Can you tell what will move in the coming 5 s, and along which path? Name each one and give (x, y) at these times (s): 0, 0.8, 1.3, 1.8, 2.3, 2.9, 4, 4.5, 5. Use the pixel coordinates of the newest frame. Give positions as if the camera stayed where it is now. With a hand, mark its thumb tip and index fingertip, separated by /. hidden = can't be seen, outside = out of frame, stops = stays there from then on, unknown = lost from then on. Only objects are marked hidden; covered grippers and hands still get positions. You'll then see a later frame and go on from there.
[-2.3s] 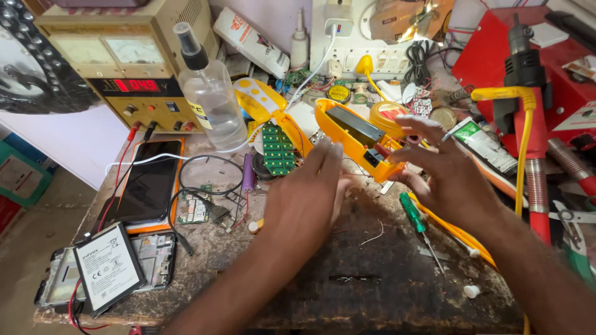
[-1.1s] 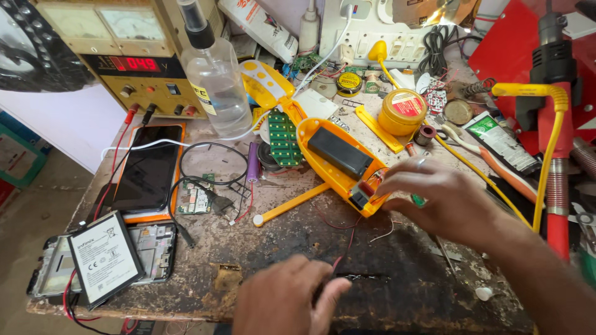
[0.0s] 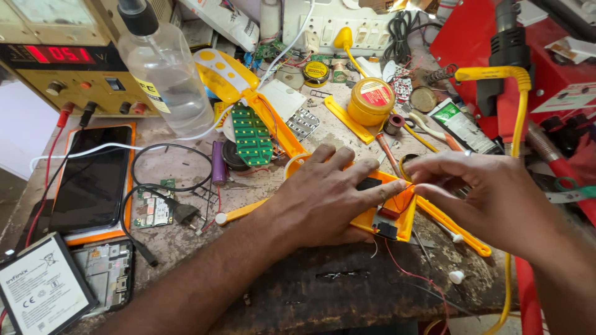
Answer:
yellow and white lamp base housing: (365, 199) (352, 170) (349, 161) (357, 176) (356, 177) (353, 179) (349, 164) (329, 210) (316, 216)
black rectangular battery: (367, 185) (347, 151) (340, 142) (349, 159) (353, 168) (363, 180) (333, 171) hidden hidden
thin red and black wires: (414, 276) (414, 276) (387, 260) (372, 286) (391, 285) (391, 285) (418, 292) (451, 273) (453, 198)
left hand: (371, 245)/(406, 185) (372, 214)/(387, 134) (365, 201)/(384, 116) (371, 224)/(401, 143) (368, 225)/(390, 184) (361, 206)/(384, 191) (367, 205)/(364, 156) (352, 183)/(346, 180) (342, 188)/(345, 207)
right hand: (419, 192)/(414, 170) (422, 188)/(432, 141) (380, 222)/(370, 211) (410, 201)/(401, 178) (425, 215)/(448, 184) (400, 198)/(412, 181) (409, 208)/(393, 210) (486, 206)/(476, 225) (475, 197)/(452, 190)

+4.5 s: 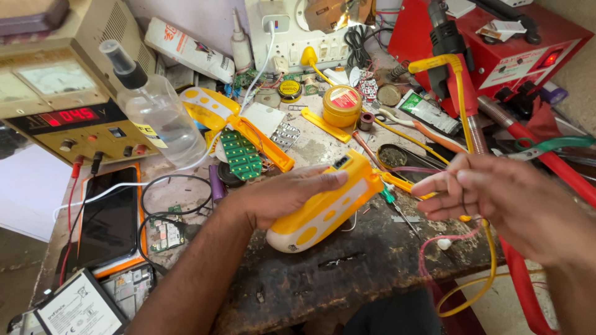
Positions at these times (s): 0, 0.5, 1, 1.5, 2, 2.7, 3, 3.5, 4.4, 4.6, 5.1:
yellow and white lamp base housing: (323, 205) (312, 212) (324, 191) (325, 197) (333, 196) (323, 202) (332, 205) (334, 210) (346, 214) stops
yellow hollow lamp arm: (420, 192) (420, 192) (420, 192) (420, 192) (420, 192) (420, 192) (420, 192) (420, 192) (435, 172) (383, 177) (362, 168)
thin red and black wires: (438, 237) (422, 170) (403, 225) (436, 245) (405, 276) (405, 276) (405, 276) (428, 255) (424, 282) stops
left hand: (337, 176)/(336, 176) (329, 182)/(339, 200) (347, 223)/(349, 179) (341, 229)/(334, 157) (331, 236)/(332, 174) (323, 204)/(335, 194) (328, 197)/(339, 186) (329, 202)/(343, 186) (353, 199)/(351, 176) (357, 196)/(341, 149) (353, 161)/(347, 128)
right hand: (461, 173)/(457, 192) (449, 166)/(429, 165) (415, 240)/(408, 223) (413, 205)/(414, 190) (357, 214)/(346, 180) (374, 229)/(361, 175) (371, 243)/(382, 201) (429, 261)/(415, 239) (463, 212)/(467, 189) (414, 210)/(418, 190) (395, 216)/(394, 193)

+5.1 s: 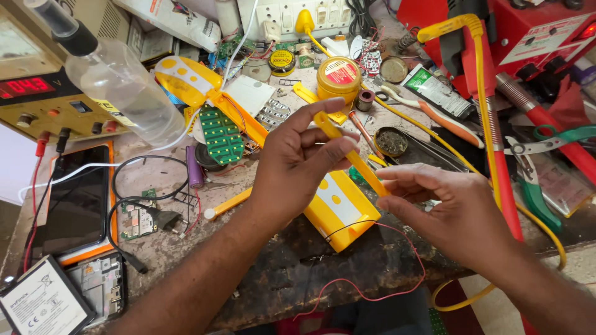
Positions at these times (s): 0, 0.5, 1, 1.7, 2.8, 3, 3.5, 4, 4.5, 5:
yellow and white lamp base housing: (335, 207) (335, 207) (322, 193) (323, 193) (322, 197) (322, 196) (321, 198) (320, 198) (327, 212) (324, 202)
yellow hollow lamp arm: (352, 154) (375, 140) (352, 169) (418, 172) (369, 182) (364, 189) (364, 186) stops
thin red and black wires: (414, 282) (414, 282) (406, 296) (410, 284) (335, 269) (332, 268) (336, 275) (336, 274) (344, 204) (340, 127)
left hand: (345, 145)/(341, 106) (350, 219)/(347, 193) (360, 252)/(348, 225) (375, 241)/(366, 236) (360, 213)/(349, 205) (353, 213)/(344, 207) (356, 214)/(347, 211) (357, 214)/(348, 211) (324, 195)/(328, 192) (329, 103)/(330, 97)
right hand: (390, 205)/(391, 180) (397, 189)/(382, 175) (377, 218)/(364, 196) (397, 220)/(385, 202) (354, 252)/(364, 208) (349, 245)/(383, 197) (351, 240)/(388, 203) (350, 242)/(378, 211) (354, 239)/(376, 208) (355, 234)/(378, 203)

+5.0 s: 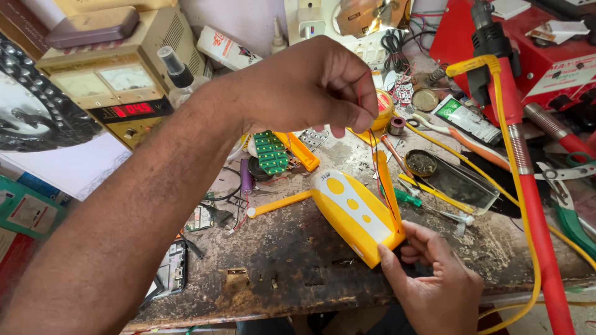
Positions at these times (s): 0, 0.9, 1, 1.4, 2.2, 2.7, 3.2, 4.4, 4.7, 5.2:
thin red and black wires: (372, 144) (372, 138) (368, 130) (347, 116) (351, 102) (349, 93) (335, 100) (374, 274) (376, 253) (359, 264)
left hand: (365, 126)/(365, 121) (361, 103)/(354, 91) (347, 98)/(345, 88) (328, 67)/(332, 62) (330, 25)/(330, 21) outside/(334, 6) (310, 16)/(304, 22) (370, 226)/(360, 208) (381, 263)/(374, 231) (379, 268)/(378, 242)
right hand: (386, 248)/(409, 220) (388, 249)/(411, 221) (389, 250)/(411, 223) (389, 250)/(406, 220) (391, 242)/(409, 220) (391, 246)/(413, 220) (391, 246)/(413, 220) (386, 251)/(414, 225) (385, 258)/(420, 233) (399, 259)/(396, 244)

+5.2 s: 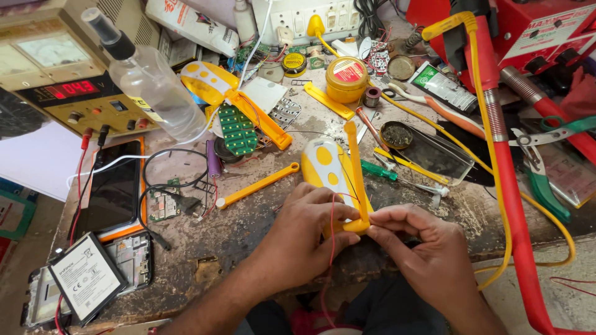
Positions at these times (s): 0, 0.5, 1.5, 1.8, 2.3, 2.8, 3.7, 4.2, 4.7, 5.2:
yellow and white lamp base housing: (333, 184) (331, 186) (330, 186) (328, 185) (327, 183) (327, 184) (322, 178) (311, 173) (271, 167) (283, 164)
yellow hollow lamp arm: (358, 173) (353, 172) (353, 176) (353, 174) (357, 172) (359, 167) (393, 174) (390, 173) (365, 192) (360, 201)
thin yellow cover strip: (411, 167) (411, 167) (399, 165) (400, 171) (436, 132) (401, 154) (407, 174) (465, 118) (430, 164) (414, 177)
black rectangular battery: hidden hidden hidden hidden hidden hidden hidden hidden (248, 188) (259, 178)
thin red and black wires: (332, 242) (340, 245) (340, 250) (342, 248) (348, 241) (342, 241) (415, 227) (427, 105) (454, 142) (435, 151)
left hand: (355, 244)/(353, 218) (361, 234)/(348, 215) (353, 237)/(337, 219) (352, 237)/(332, 216) (354, 235)/(333, 217) (354, 233)/(342, 215) (363, 235)/(357, 217) (346, 234)/(345, 219) (318, 232)/(311, 227) (332, 222)/(327, 188)
right hand: (375, 233)/(372, 218) (380, 242)/(381, 236) (411, 181)/(413, 168) (408, 180)/(410, 167) (441, 134)/(423, 95) (409, 160)/(399, 151) (381, 199)/(379, 189) (419, 129)/(414, 129) (395, 177)/(398, 175) (387, 189)/(391, 184)

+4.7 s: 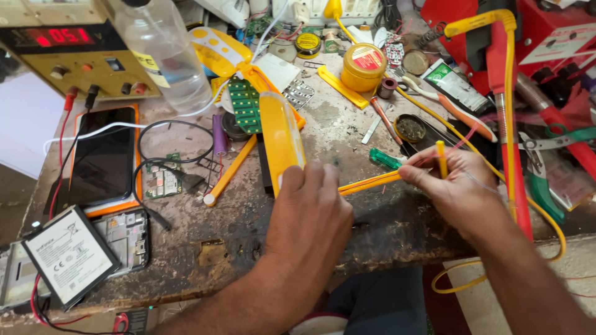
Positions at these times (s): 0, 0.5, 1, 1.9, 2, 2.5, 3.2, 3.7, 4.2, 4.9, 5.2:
yellow and white lamp base housing: (282, 149) (301, 147) (315, 157) (315, 157) (315, 157) (315, 157) (315, 157) (315, 157) (315, 157) (312, 154) (317, 151)
yellow hollow lamp arm: (374, 182) (371, 191) (373, 193) (373, 193) (372, 193) (354, 202) (357, 199) (361, 198) (361, 198) (347, 211) (346, 211)
thin yellow cover strip: (441, 160) (421, 172) (446, 162) (512, 222) (524, 232) (387, 184) (383, 169) (418, 141) (370, 190) (349, 209) (349, 209)
black rectangular battery: (265, 167) (286, 158) stops
thin red and black wires: (461, 141) (438, 149) (464, 159) (421, 111) (343, 139) stops
left hand: (329, 219)/(320, 214) (349, 209)/(345, 174) (362, 214)/(360, 198) (365, 216)/(367, 193) (365, 216)/(366, 191) (369, 220)/(367, 188) (366, 227)/(364, 193) (363, 223)/(363, 192) (358, 221)/(360, 196) (328, 227)/(319, 202) (329, 235)/(331, 174)
right hand: (402, 170)/(404, 169) (392, 182)/(395, 178) (410, 172)/(411, 173) (545, 209)/(579, 168) (528, 232)/(556, 199) (394, 186)/(396, 178) (411, 181)/(383, 162) (426, 138)/(418, 133) (371, 199)/(362, 182) (366, 208)/(358, 196) (368, 208)/(359, 196)

